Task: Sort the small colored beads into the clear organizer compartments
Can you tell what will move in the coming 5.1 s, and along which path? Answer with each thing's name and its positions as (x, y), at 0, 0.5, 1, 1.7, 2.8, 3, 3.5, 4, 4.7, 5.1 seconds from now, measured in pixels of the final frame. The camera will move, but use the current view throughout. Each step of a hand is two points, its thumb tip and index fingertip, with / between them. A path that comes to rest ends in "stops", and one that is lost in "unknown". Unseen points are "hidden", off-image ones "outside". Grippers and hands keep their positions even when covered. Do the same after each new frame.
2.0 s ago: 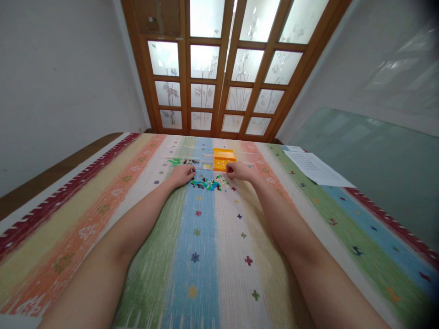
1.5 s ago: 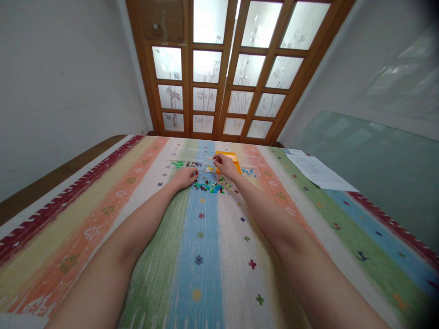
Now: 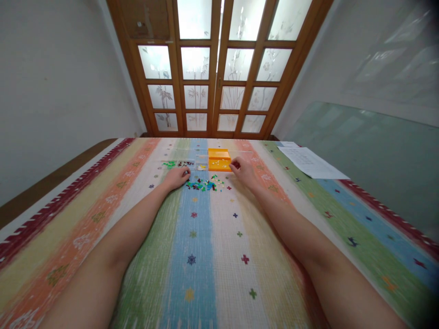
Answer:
small blue bead: (230, 164) (246, 161) hidden hidden hidden hidden hidden hidden hidden hidden
small green bead: hidden hidden hidden (189, 181) (169, 161) (170, 161) hidden hidden hidden hidden
small dark brown bead: hidden hidden hidden hidden hidden hidden hidden (187, 179) (180, 162) hidden
left hand: (189, 175)/(189, 176) (189, 176)/(189, 175) (190, 175)/(190, 175) (187, 186)/(191, 184) (168, 163)/(169, 161) (169, 163)/(171, 162) (181, 169)/(182, 170) (185, 181)/(187, 181) (180, 164)/(179, 163) (180, 181)/(181, 181)
right hand: (231, 166)/(232, 167) (247, 160)/(246, 161) (218, 178)/(216, 178) stops

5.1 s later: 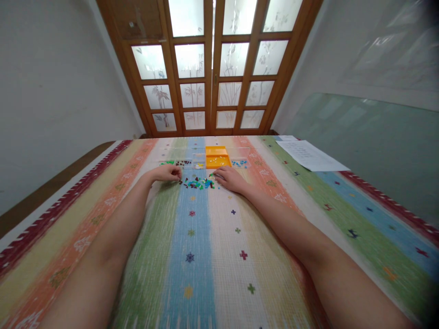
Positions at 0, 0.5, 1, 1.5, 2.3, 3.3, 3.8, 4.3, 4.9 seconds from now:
small dark brown bead: hidden (181, 182) (184, 168) (181, 162) hidden hidden hidden hidden hidden
small green bead: hidden hidden hidden hidden (184, 180) (184, 171) (164, 162) hidden hidden
left hand: (178, 180)/(180, 180) (177, 182)/(180, 182) (182, 172)/(184, 171) (180, 165)/(181, 163) (180, 183)/(184, 181) (182, 175)/(183, 176) (165, 164)/(163, 165) (182, 169)/(182, 170) (195, 175)/(195, 177)

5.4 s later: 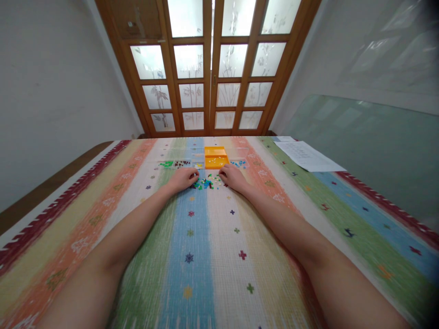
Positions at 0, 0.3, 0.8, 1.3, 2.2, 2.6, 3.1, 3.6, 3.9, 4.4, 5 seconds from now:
small dark brown bead: hidden (212, 175) (207, 175) (175, 159) hidden hidden hidden hidden hidden hidden hidden
small dark brown bead: hidden hidden hidden hidden (206, 176) (200, 170) (177, 162) hidden hidden hidden hidden
left hand: (198, 177)/(198, 179) (204, 177)/(204, 175) (206, 178)/(207, 178) (176, 161)/(176, 161) (205, 175)/(204, 177) (200, 171)/(199, 173) (178, 161)/(176, 164) (187, 184)/(186, 184) (187, 186)/(188, 185) (190, 183)/(190, 185) (194, 188)/(191, 187)
right hand: (221, 174)/(220, 176) (214, 175)/(213, 177) (211, 177)/(211, 179) (208, 188)/(213, 186) (210, 180)/(211, 180) (210, 179)/(209, 178) (207, 183)/(206, 183) (209, 183)/(207, 183) stops

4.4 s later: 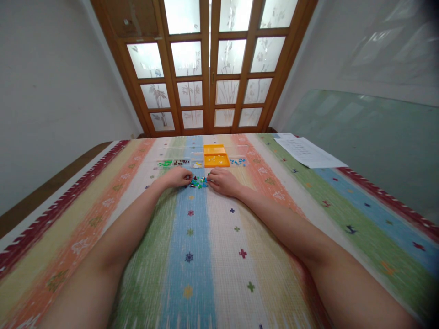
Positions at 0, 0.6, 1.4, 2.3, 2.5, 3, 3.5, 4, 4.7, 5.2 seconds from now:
small blue bead: hidden (208, 180) (232, 160) hidden hidden hidden hidden hidden hidden hidden
small dark brown bead: hidden hidden (192, 184) (178, 163) hidden hidden hidden hidden hidden hidden
small dark brown bead: hidden hidden hidden hidden hidden hidden (216, 171) (207, 172) (173, 158) hidden
left hand: (190, 182)/(190, 184) (194, 187)/(191, 186) (190, 187)/(191, 187) (178, 163)/(176, 165) (184, 168)/(184, 168) (194, 175)/(194, 176) (201, 177)/(201, 177) (206, 176)/(206, 174) (173, 160)/(172, 160) (155, 161)/(154, 163)
right hand: (209, 183)/(208, 183) (210, 180)/(210, 182) (234, 160)/(232, 161) (223, 167)/(222, 169) (217, 172)/(215, 171) (219, 174)/(216, 175) (217, 173)/(217, 174) (210, 174)/(210, 175) (214, 176)/(213, 178) (213, 176)/(213, 178)

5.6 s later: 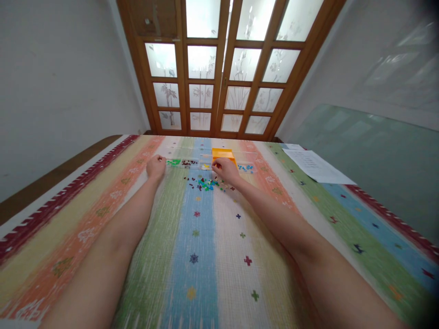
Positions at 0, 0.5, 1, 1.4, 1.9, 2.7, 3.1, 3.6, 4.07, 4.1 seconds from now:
small dark brown bead: hidden hidden hidden hidden hidden hidden (203, 178) (207, 171) (195, 165) (193, 164)
left hand: (163, 159)/(164, 161) (170, 159)/(170, 162) (174, 161)/(174, 163) (175, 161)/(175, 164) (176, 161)/(177, 164) (198, 174)/(197, 176) (198, 174)/(197, 176) (206, 175)/(208, 173) (195, 166)/(195, 166) (192, 164)/(192, 165)
right hand: (214, 167)/(213, 168) (213, 170)/(210, 171) (214, 180)/(212, 180) (214, 179)/(211, 180) (212, 173)/(210, 174) (209, 177)/(205, 177) (205, 180)/(202, 181) (209, 173)/(209, 173) stops

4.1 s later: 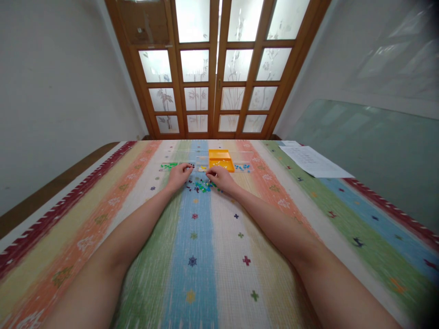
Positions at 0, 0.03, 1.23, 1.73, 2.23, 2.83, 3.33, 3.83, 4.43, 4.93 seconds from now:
small blue bead: hidden hidden (211, 183) (238, 163) hidden hidden hidden hidden hidden hidden
small green bead: hidden hidden hidden hidden (197, 183) (194, 174) (165, 162) hidden hidden hidden
left hand: (192, 168)/(192, 169) (189, 167)/(190, 168) (180, 165)/(180, 167) (196, 182)/(199, 182) (196, 184)/(199, 183) (193, 177)/(194, 177) (165, 163)/(165, 163) (164, 166)/(166, 166) (169, 166)/(169, 169) (185, 166)/(188, 167)
right hand: (208, 175)/(207, 177) (209, 176)/(207, 178) (213, 181)/(212, 182) (240, 163)/(239, 163) (234, 164)/(232, 166) (222, 171)/(221, 172) stops

